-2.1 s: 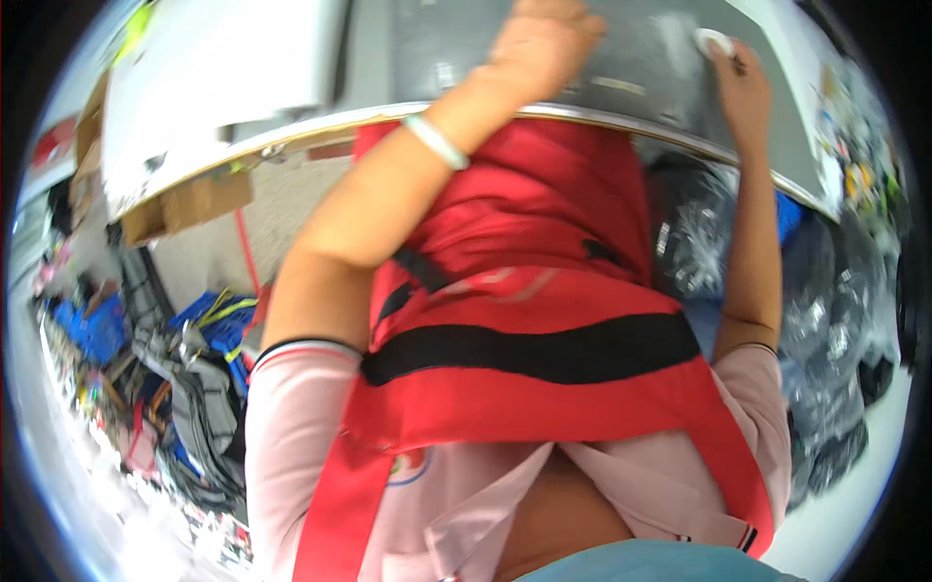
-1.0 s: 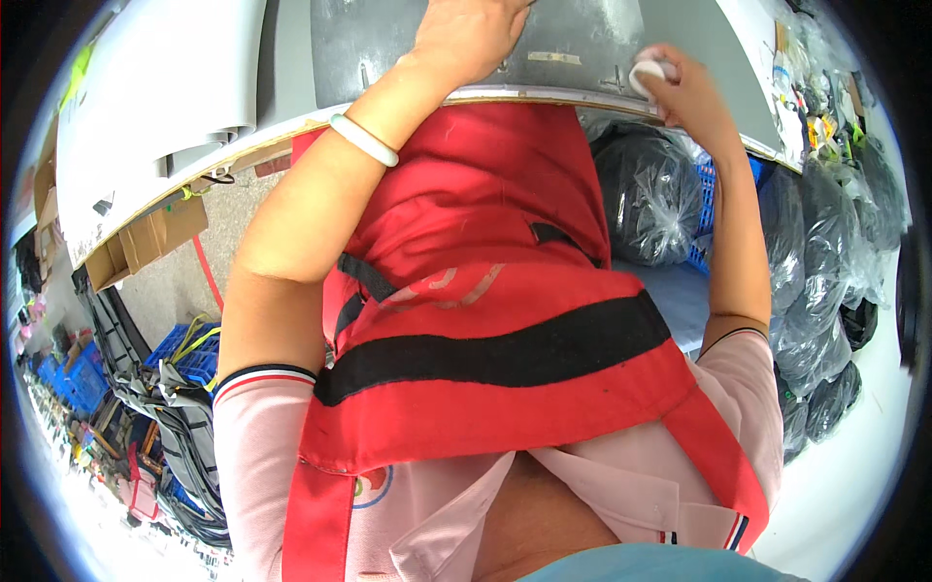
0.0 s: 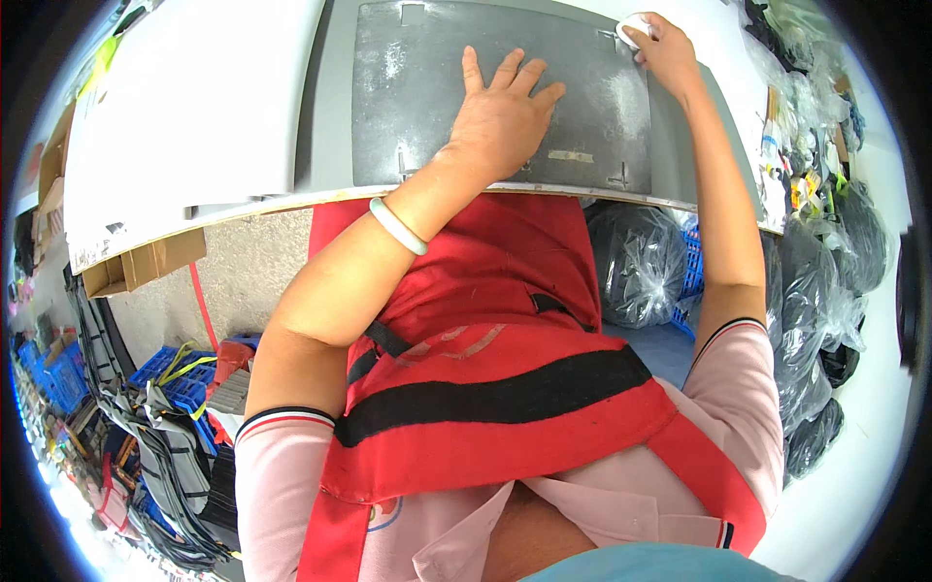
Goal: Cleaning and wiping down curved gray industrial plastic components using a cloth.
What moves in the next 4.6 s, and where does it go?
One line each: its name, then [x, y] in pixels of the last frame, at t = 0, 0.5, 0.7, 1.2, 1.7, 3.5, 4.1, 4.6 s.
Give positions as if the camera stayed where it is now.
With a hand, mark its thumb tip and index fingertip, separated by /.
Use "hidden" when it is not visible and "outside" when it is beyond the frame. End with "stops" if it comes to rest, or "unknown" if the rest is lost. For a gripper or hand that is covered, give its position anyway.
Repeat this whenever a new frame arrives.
dark gray slotted plastic template: [507, 95] [507, 95] [507, 95] [507, 95] [507, 95] [528, 89] [576, 59] [592, 81]
small round white chalk: [632, 31] [598, 1] outside outside [427, 7] [660, 66] [647, 48] hidden
left hand: [543, 108]/[556, 83] [542, 108]/[553, 84] [550, 114]/[560, 84] [550, 110]/[556, 81] [562, 109]/[559, 77] [553, 114]/[560, 86] [488, 173]/[490, 147] [482, 170]/[481, 154]
right hand: [621, 27]/[626, 23] outside outside outside [417, 3]/[430, 2] [653, 65]/[655, 63] [653, 48]/[644, 44] [648, 46]/[649, 45]

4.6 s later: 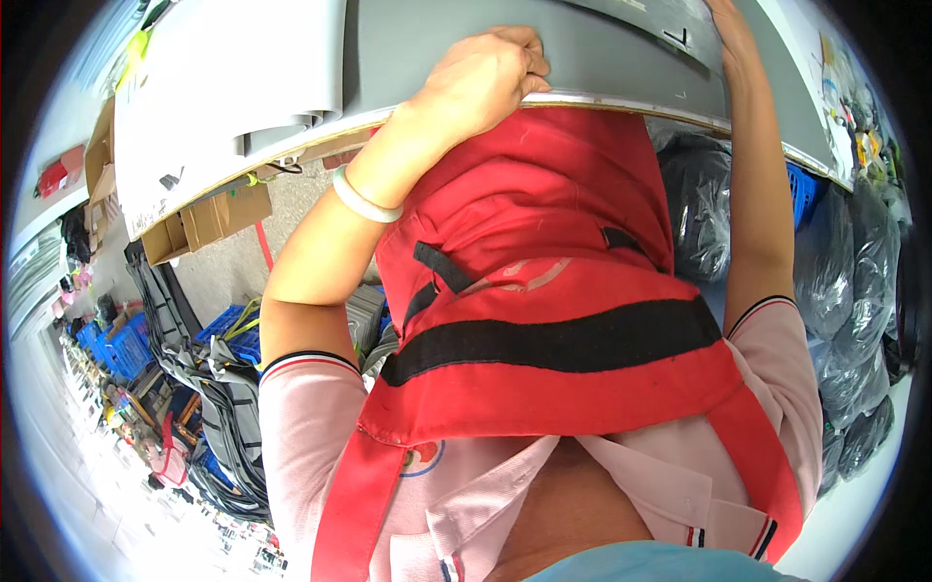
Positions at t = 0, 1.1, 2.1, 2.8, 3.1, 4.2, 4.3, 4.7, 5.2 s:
dark gray slotted plastic template: [648, 15] [597, 18] outside [649, 11] [662, 24] [561, 16] [563, 21] [558, 38] [557, 44]
small round white chalk: hidden hidden [767, 37] [779, 97] [779, 95] outside [690, 4] hidden hidden
gray fabric sheet with white backing: [582, 55] [582, 55] [449, 56] hidden [314, 24] [247, 52] stops
left hand: [542, 85]/[540, 70] [591, 90]/[606, 80] [725, 69]/[740, 56] outside [102, 67]/[109, 77] [459, 86]/[454, 57] [468, 95]/[463, 63] [462, 95]/[452, 74] [463, 96]/[452, 82]
right hand: outside outside [772, 35]/[753, 18] [759, 73]/[747, 60] [767, 74]/[753, 61] outside outside [689, 6]/[686, 8] [690, 11]/[686, 12]

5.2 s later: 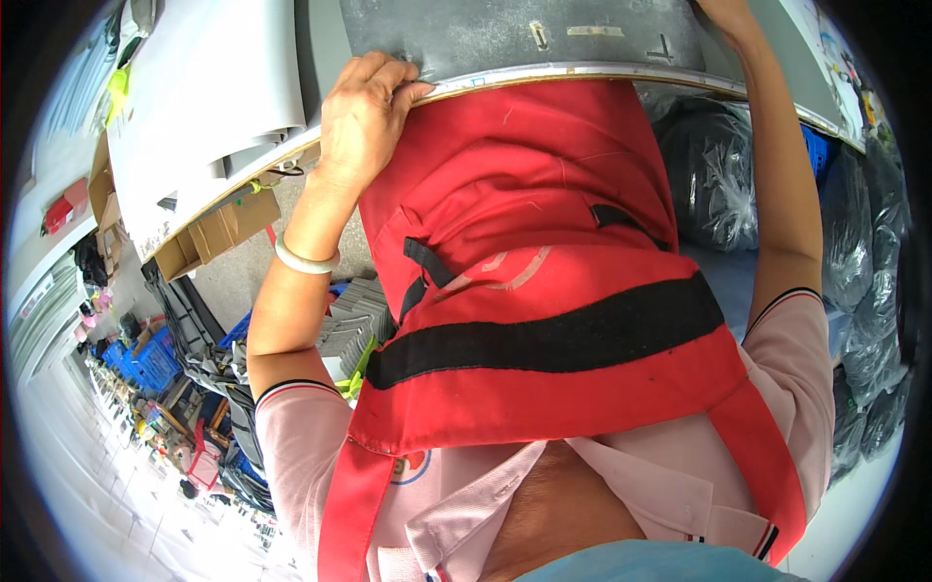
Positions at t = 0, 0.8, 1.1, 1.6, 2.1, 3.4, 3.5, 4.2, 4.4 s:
dark gray slotted plastic template: [521, 17] [514, 10] [515, 13] [517, 17] [515, 8] outside stops
small round white chalk: hidden hidden hidden hidden outside [683, 43] [681, 49] outside outside
left hand: [424, 87]/[410, 76] [421, 91]/[405, 80] [423, 91]/[405, 80] [425, 92]/[407, 80] [463, 58]/[441, 45] outside outside outside outside
right hand: outside outside outside outside outside [674, 34]/[678, 24] [673, 37]/[676, 29] outside outside

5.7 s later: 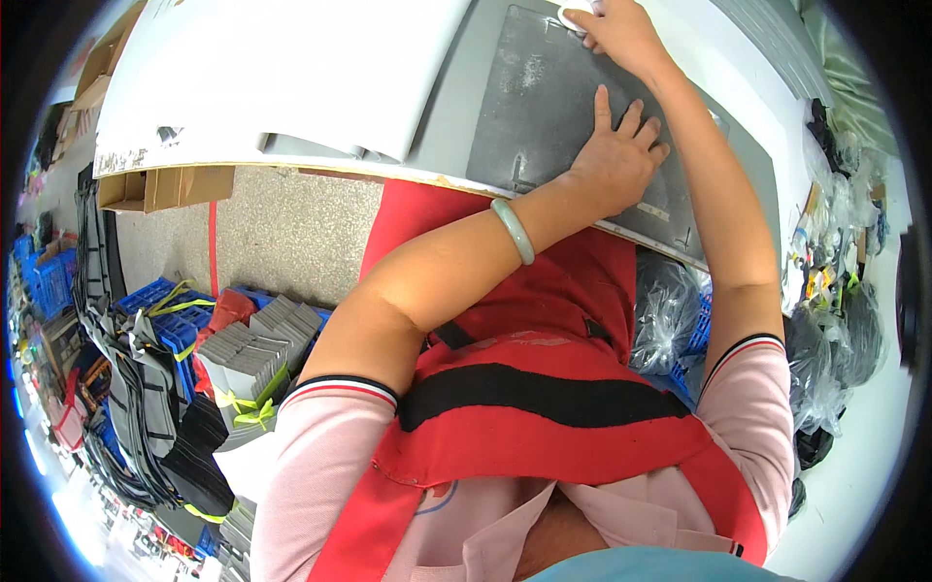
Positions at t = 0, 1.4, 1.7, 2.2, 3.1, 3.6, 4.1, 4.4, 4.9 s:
dark gray slotted plastic template: [604, 124] [604, 124] [604, 124] [604, 136] [678, 122] [649, 112] [691, 81] [761, 105] [687, 81]
small round white chalk: [577, 17] [529, 163] [530, 161] [712, 138] [740, 134] [739, 144] [774, 147] [833, 210] [796, 185]
gray fabric sheet with white backing: [750, 175] [750, 175] [750, 175] [750, 175] [750, 175] [750, 175] [750, 175] [590, 68] [261, 58]
left hand: [646, 167]/[657, 140] [675, 160]/[650, 94] [622, 136]/[634, 107] [640, 156]/[643, 133] [581, 202]/[591, 185] [531, 185]/[574, 169] [664, 228]/[683, 224] [722, 126]/[726, 114] [134, 95]/[139, 108]
right hand: [567, 12]/[565, 5] [529, 166]/[541, 150] [519, 164]/[528, 140] [710, 135]/[710, 134] [742, 140]/[729, 127] [739, 146]/[724, 132] [772, 148]/[751, 128] [823, 201]/[812, 172] [793, 192]/[773, 164]

